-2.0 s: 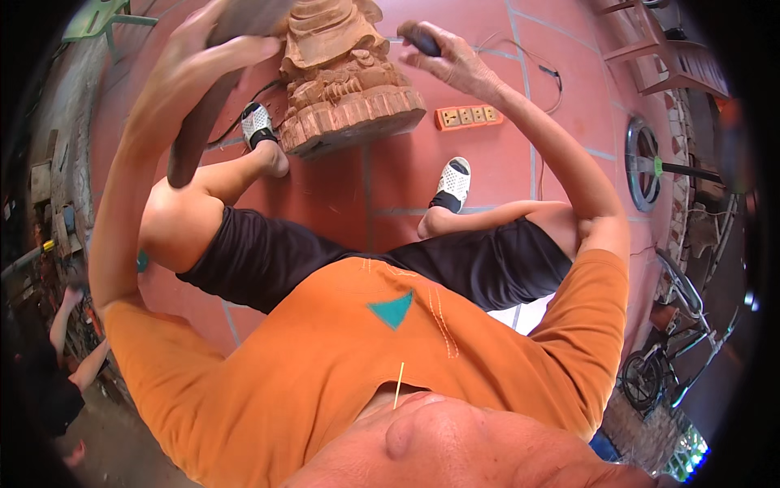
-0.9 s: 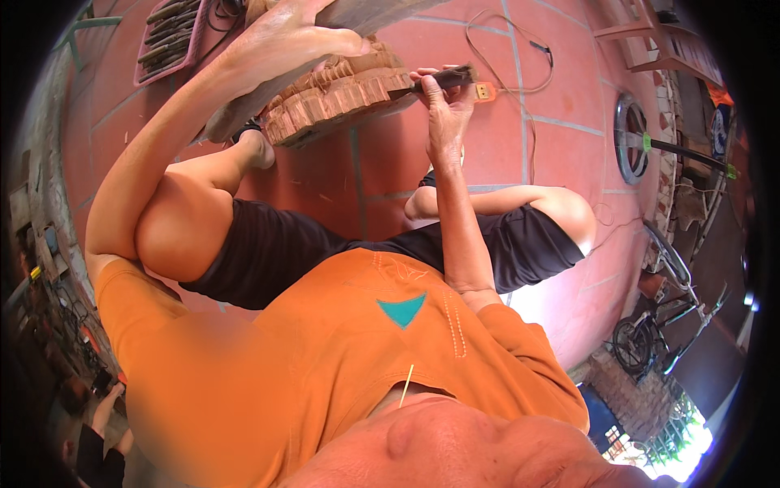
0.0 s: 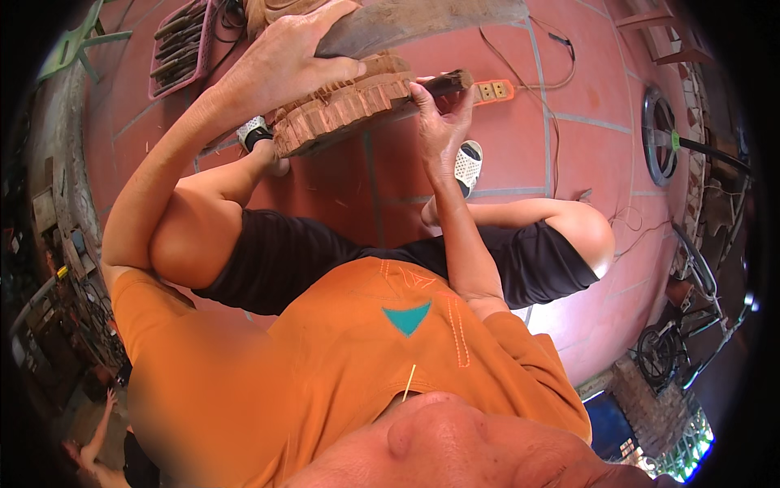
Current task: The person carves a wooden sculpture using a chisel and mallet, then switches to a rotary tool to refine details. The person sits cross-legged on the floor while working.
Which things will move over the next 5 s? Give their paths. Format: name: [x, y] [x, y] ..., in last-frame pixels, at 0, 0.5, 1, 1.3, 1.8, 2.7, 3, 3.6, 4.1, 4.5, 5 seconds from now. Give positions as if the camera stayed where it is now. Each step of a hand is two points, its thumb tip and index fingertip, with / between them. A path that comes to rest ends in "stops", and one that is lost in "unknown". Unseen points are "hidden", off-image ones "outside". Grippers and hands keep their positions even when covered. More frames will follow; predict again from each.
long wooden mallet stick: [353, 30] [370, 70] [382, 70] [384, 73] [360, 40] [370, 71] [372, 68] [361, 46] [354, 60] [356, 57] [352, 46]
dark-handled chisel: [435, 87] [428, 87] [425, 89] [428, 95] [427, 79] [419, 89] [419, 81] [427, 71] [416, 76] [417, 73] [430, 68]
left hand: [356, 68]/[360, 9] [382, 91]/[417, 28] [397, 79]/[433, 28] [409, 97]/[436, 32] [375, 69]/outside [396, 99]/[406, 21] [403, 94]/[414, 17] [383, 73]/outside [382, 87]/[387, 16] [376, 81]/[390, 14] [378, 76]/outside
right hand: [415, 83]/[437, 81] [408, 82]/[432, 79] [406, 80]/[427, 72] [403, 81]/[428, 69] [412, 76]/[429, 69] [397, 73]/[419, 69] [398, 71]/[421, 66] [413, 62]/[430, 61] [389, 68]/[415, 65] [393, 66]/[417, 63] [416, 60]/[435, 56]

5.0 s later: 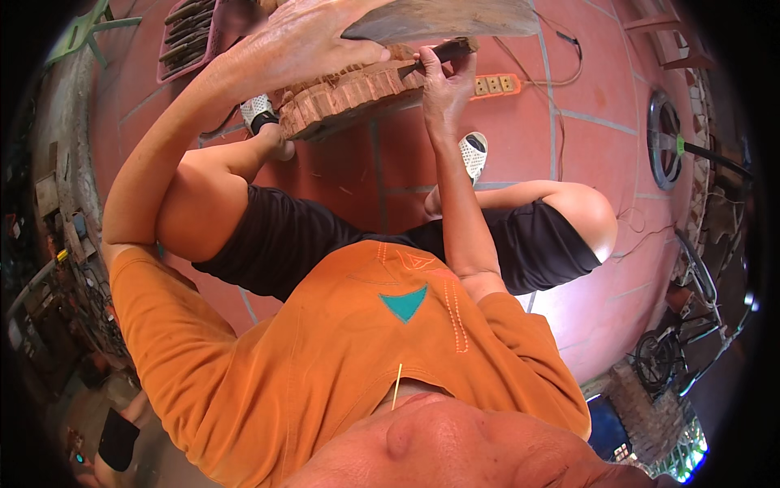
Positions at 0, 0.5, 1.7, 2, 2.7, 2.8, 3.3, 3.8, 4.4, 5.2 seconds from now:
long wooden mallet stick: [361, 27] [363, 29] [346, 25] [343, 19] [357, 33] [359, 21] [342, 25] [334, 19] [345, 23] [358, 38]
dark-handled chisel: [436, 56] [428, 56] [410, 55] [430, 51] [416, 55] [411, 52] [418, 52] [446, 51] [420, 53] [416, 56]
left hand: [384, 55]/outside [394, 55]/outside [362, 50]/outside [365, 43]/outside [376, 59]/outside [388, 46]/outside [365, 50]/outside [356, 44]/outside [367, 49]/outside [379, 64]/[402, 2]
right hand: [423, 48]/[442, 45] [412, 47]/[429, 46] [385, 58]/[408, 48] [414, 45]/[433, 44] [395, 51]/[417, 47] [393, 51]/[415, 48] [398, 50]/[418, 45] [434, 42]/[456, 35] [400, 50]/[421, 46] [395, 49]/[416, 43]

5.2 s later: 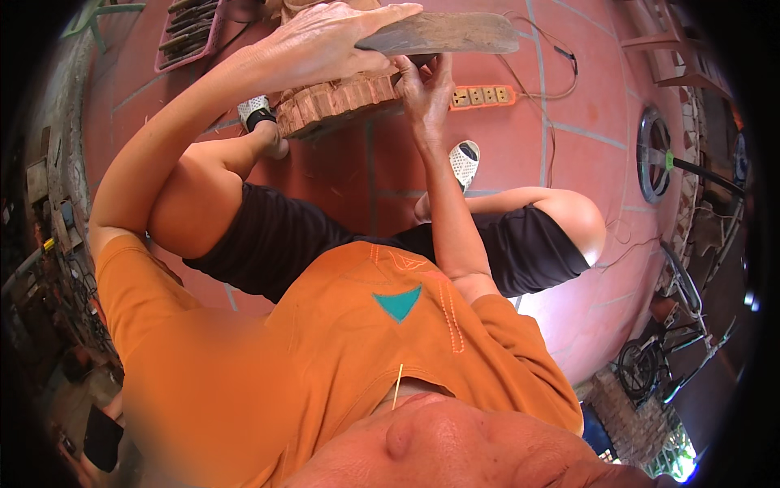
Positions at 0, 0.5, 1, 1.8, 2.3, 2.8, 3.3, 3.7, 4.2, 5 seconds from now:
long wooden mallet stick: [369, 40] [360, 30] [364, 36] [352, 26] [375, 34] [377, 40] [308, 20] [288, 29] [316, 5] [259, 24]
dark-handled chisel: [419, 62] [434, 62] [415, 59] [439, 63] [430, 64] [426, 62] [440, 73] [422, 59] [435, 63] [351, 123]
left hand: [389, 67]/[415, 9] [373, 52]/outside [377, 57]/outside [369, 51]/outside [396, 69]/outside [377, 56]/[422, 4] [322, 46]/outside [309, 59]/outside [358, 30]/outside [296, 13]/outside
right hand: [399, 54]/[420, 49] [425, 53]/[443, 48] [396, 52]/[416, 52] [430, 54]/[448, 49] [417, 54]/[434, 48] [408, 55]/[426, 51] [422, 67]/[441, 60] [404, 58]/[425, 49] [424, 53]/[443, 50] [360, 133]/[360, 112]

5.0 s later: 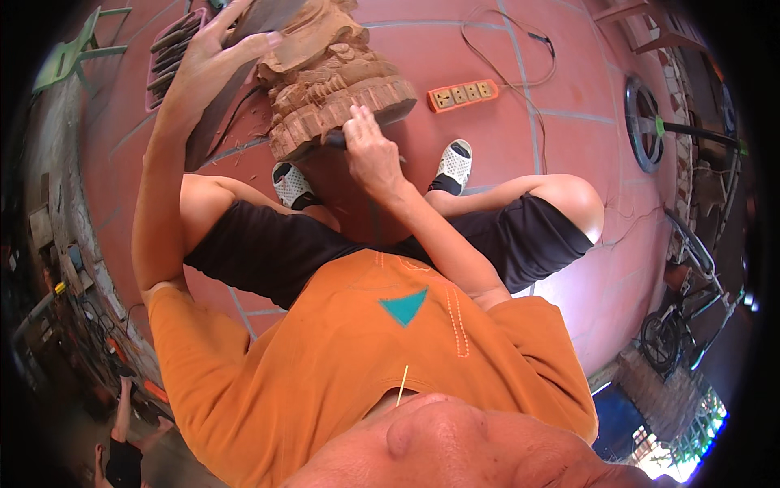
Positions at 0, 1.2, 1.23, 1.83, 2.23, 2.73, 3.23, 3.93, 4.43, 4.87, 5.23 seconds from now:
long wooden mallet stick: [240, 55] [266, 70] [270, 68] [290, 62] [298, 59] [339, 44] [365, 43] [397, 44] [397, 53] [401, 35] [393, 55]
dark-handled chisel: [341, 139] [441, 84] [441, 84] [436, 76] [431, 71] [429, 71] [427, 68] [421, 70] [431, 69] [424, 66] [417, 74]
left hand: [273, 41]/outside [299, 21]/[311, 9] [301, 18]/[314, 8] [330, 34]/[327, 29] [336, 42]/[334, 29] [372, 61]/[360, 2] [396, 70]/outside [428, 71]/outside [419, 82]/[430, 9] [445, 71]/outside [402, 77]/[424, 20]
right hand: [352, 147]/[349, 127] [448, 65]/[455, 63] [448, 66]/[456, 63] [433, 62]/[443, 57] [415, 67]/[425, 55] [413, 69]/[424, 58] [408, 68]/[420, 57] [401, 69]/[414, 59] [417, 65]/[427, 57] [404, 66]/[416, 54] [398, 68]/[412, 61]

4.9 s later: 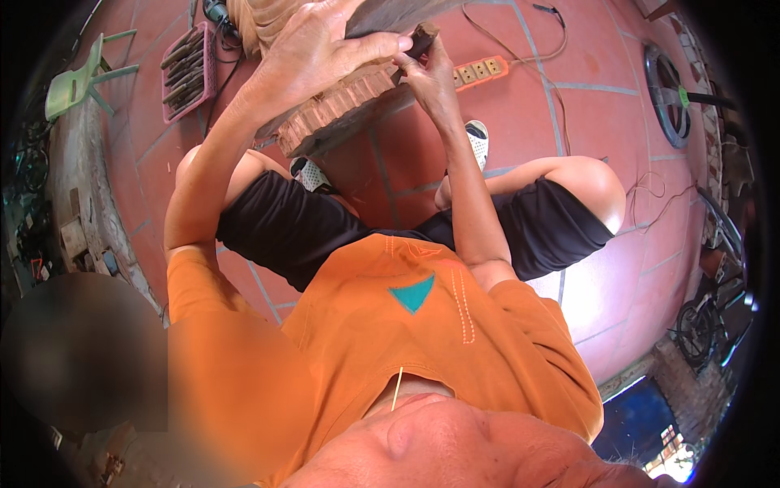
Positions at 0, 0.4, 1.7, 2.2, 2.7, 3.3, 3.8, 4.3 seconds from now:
long wooden mallet stick: [357, 22] [367, 42] [364, 32] [359, 37] [336, 31] [355, 42] [360, 39] [325, 27]
left hand: [408, 48]/outside [379, 63]/[391, 2] [376, 56]/outside [373, 62]/[380, 1] [363, 55]/outside [365, 64]/[358, 4] [369, 64]/[368, 4] [364, 47]/outside

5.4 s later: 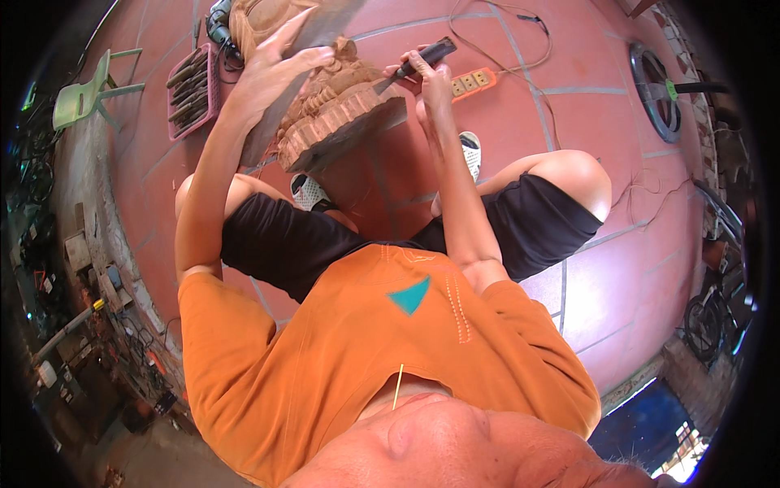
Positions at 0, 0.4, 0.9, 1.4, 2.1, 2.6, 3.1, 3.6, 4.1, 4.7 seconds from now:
long wooden mallet stick: [292, 59] [268, 37] [259, 54] [262, 85] [237, 160] [313, 161] [319, 159] [300, 150] [289, 145] [278, 147]
dark-handled chisel: [416, 63] [411, 132] [392, 433] [356, 483] [363, 42] [351, 54] [342, 76] [337, 79] [332, 84] [337, 79]
left hand: [326, 51]/[319, 14] [285, 24]/[284, 3] [278, 19]/outside [276, 22]/[284, 5] [248, 150]/[255, 135] [334, 165]/[324, 163] [341, 165]/[331, 165] [320, 157]/[309, 154] [317, 158]/[300, 152] [306, 158]/[293, 154]
right hand: [411, 52]/[417, 49] [367, 260]/[367, 188] outside/[338, 467] outside [333, 38]/[325, 30] [344, 71]/[333, 53] [347, 89]/[318, 62] [349, 88]/[313, 66] [348, 97]/[317, 80] [350, 89]/[319, 69]

